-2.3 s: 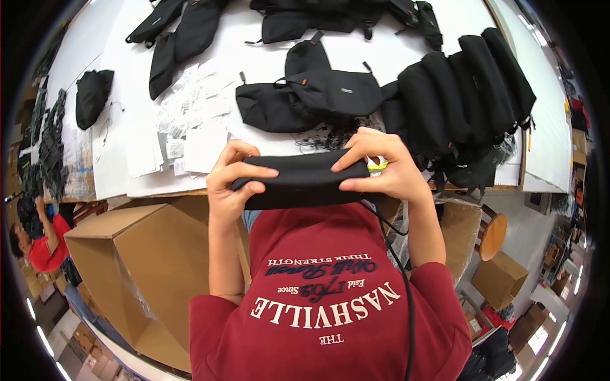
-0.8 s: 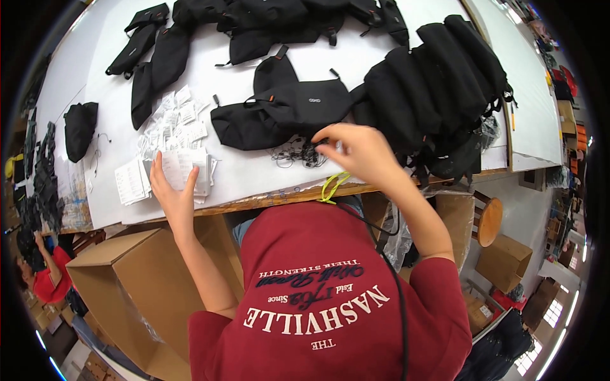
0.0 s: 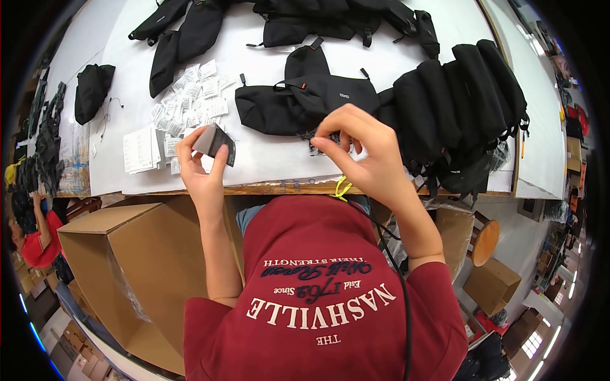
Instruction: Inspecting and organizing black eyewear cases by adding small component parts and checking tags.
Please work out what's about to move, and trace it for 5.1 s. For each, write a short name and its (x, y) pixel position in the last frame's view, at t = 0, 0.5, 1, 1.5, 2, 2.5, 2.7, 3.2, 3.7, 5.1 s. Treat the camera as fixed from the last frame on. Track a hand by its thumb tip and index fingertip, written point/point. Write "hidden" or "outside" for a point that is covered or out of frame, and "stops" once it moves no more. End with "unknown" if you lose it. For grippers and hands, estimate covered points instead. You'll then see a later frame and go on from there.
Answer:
black zippered pouch: (338, 97) (338, 97) (338, 97) (338, 97) (338, 97) (338, 97) (338, 97) (338, 97) (338, 97) (344, 121)
folded black and white hang tag: (215, 144) (254, 162) (292, 182) (282, 175) (286, 168) (290, 180) (291, 190) (304, 203) (301, 171) hidden
thin black tag string: (313, 141) (315, 123) (307, 142) (304, 151) (309, 156) (307, 169) (306, 178) hidden hidden hidden
left hand: (224, 148)/(206, 128) (254, 149)/(246, 139) (302, 163)/(302, 155) (297, 161)/(296, 154) (298, 165)/(290, 149) (299, 179)/(293, 175) (290, 181)/(292, 183) (285, 174)/(285, 177) (259, 89)/(256, 75) (309, 157)/(311, 153)
right hand: (318, 145)/(325, 139) (322, 131)/(318, 128) (316, 143)/(314, 138) (307, 165)/(308, 152) (313, 166)/(317, 162) (315, 171)/(320, 164) (314, 183)/(317, 176) (299, 180)/(302, 178) (291, 183)/(292, 180) (321, 168)/(326, 162)

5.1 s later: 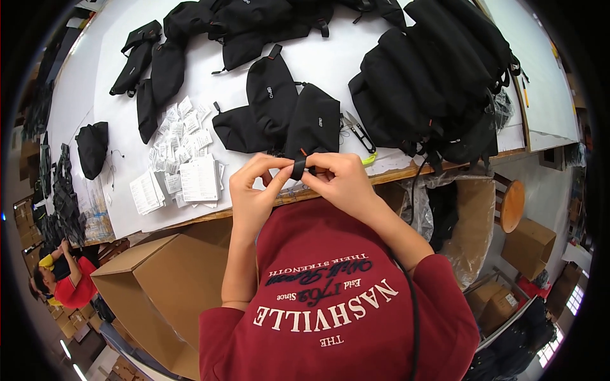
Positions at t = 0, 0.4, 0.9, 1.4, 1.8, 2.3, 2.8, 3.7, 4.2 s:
black zippered pouch: (315, 122) (309, 126) (311, 125) (316, 129) (325, 136) (322, 173) (306, 178) (287, 194) (303, 224)
folded black and white hang tag: hidden hidden hidden hidden (347, 205) hidden hidden (412, 118) (329, 120)
thin black tag string: hidden (292, 170) (305, 181) (307, 202) hidden hidden hidden hidden (357, 170)
left hand: (287, 167)/(288, 163) (267, 179)/(271, 175) (296, 184)/(296, 188) (304, 201)/(302, 197) (350, 227)/(347, 222) (311, 186)/(317, 171) (278, 186)/(285, 172) (269, 201)/(263, 200) (292, 251)/(291, 243)
right hand: (303, 174)/(307, 167) (323, 167)/(319, 165) (311, 184)/(311, 173) (308, 208)/(310, 192) (319, 152)/(337, 147) (346, 181)/(353, 175) (357, 151)/(334, 137) (418, 111)/(386, 106) (340, 113)/(326, 141)

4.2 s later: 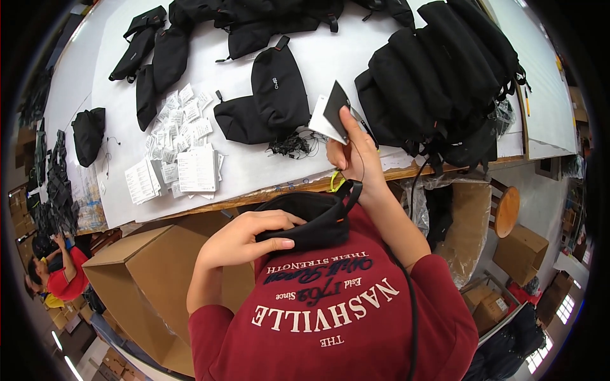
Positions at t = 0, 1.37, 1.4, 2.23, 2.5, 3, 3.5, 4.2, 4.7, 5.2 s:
black zippered pouch: (305, 219) (314, 205) (312, 203) (298, 158) (285, 137) (263, 124) (296, 155) (307, 177) (271, 132) (285, 116)
small white sachet: hidden hidden hidden (221, 118) (297, 154) hidden hidden hidden hidden hidden
left hand: (293, 246)/(291, 238) (313, 232)/(309, 224) (311, 234)/(308, 224) (217, 127)/(209, 120) (233, 148)/(209, 123) (233, 138)/(233, 115) (287, 161)/(285, 139) (284, 130)/(294, 124) (228, 80)/(242, 78) (218, 101)/(236, 97)
right hand: (348, 109)/(332, 136) (325, 219)/(347, 198) (324, 220)/(345, 199) (332, 193)/(343, 183) (318, 177)/(329, 168) (304, 143)/(326, 157) (316, 108)/(321, 103) (308, 148)/(300, 141) (300, 214)/(281, 216) (313, 177)/(295, 143)

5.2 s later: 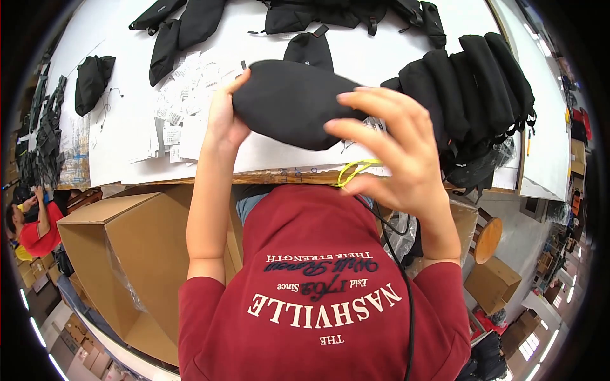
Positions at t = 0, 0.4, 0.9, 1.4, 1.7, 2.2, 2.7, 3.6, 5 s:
black zippered pouch: (295, 105) (332, 128) (314, 143) (307, 159) (384, 119) (481, 67) (472, 78) stops
left hand: (245, 70)/(263, 71) (248, 121)/(265, 94) (267, 133)/(269, 116) (275, 148)/(271, 138) (260, 128)/(287, 110) (294, 172)/(302, 165) (304, 171)/(310, 170) (287, 171)/(296, 168) (262, 123)/(267, 123)
right hand: (345, 164)/(339, 125) (368, 126)/(373, 104) (370, 146)/(380, 116) (383, 168)/(384, 160) (486, 139)/(489, 129) (518, 124)/(524, 119) (471, 176)/(485, 176) (469, 181)/(486, 180) (481, 176)/(497, 175)

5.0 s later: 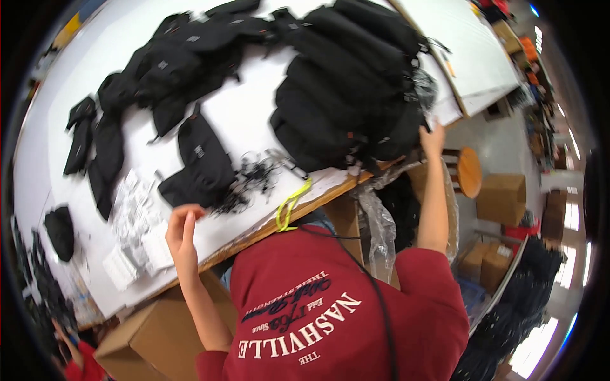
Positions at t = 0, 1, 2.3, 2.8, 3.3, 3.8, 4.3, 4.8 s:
folded black and white hang tag: (160, 246) (157, 243) (214, 229) (219, 226) (218, 237) (241, 259) (254, 200) (270, 163)
thin black tag string: hidden (267, 146) (241, 147) (228, 207) (224, 215) (240, 245) (249, 163) hidden
left hand: (191, 216)/(196, 213) (169, 235)/(132, 234) (219, 224)/(212, 214) (223, 221)/(213, 210) (227, 232)/(218, 224) (234, 242)/(237, 243) (238, 181)/(260, 184) (261, 182)/(271, 185)
right hand: (421, 127)/(436, 116) (266, 149)/(272, 146) (249, 154)/(251, 149) (235, 213)/(236, 204) (233, 219)/(233, 212) (244, 244)/(246, 238) (254, 174)/(253, 179) (294, 127)/(287, 135)

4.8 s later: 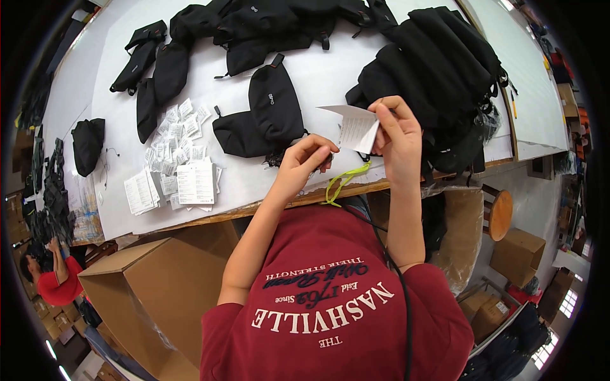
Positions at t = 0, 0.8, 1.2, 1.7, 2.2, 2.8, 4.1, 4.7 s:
black zippered pouch: (276, 103) (276, 103) (271, 111) (264, 175) (268, 192) (263, 182) (272, 196) (275, 193)
folded black and white hang tag: (356, 128) (383, 125) (349, 146) (285, 154) (285, 183) hidden (298, 177) (298, 169)
left hand: (327, 148)/(335, 155) (276, 78)/(260, 64) (260, 76)/(259, 62) (243, 153)/(254, 134) (257, 168)/(257, 159) (216, 168)/(216, 163) (270, 160)/(269, 160) (270, 159)/(269, 159)
right hand: (383, 105)/(373, 110) (407, 108)/(398, 111) (360, 130)/(355, 133) (295, 153)/(296, 154) (276, 167)/(274, 159) (321, 155)/(320, 145) (282, 146)/(282, 149) (287, 145)/(284, 147)

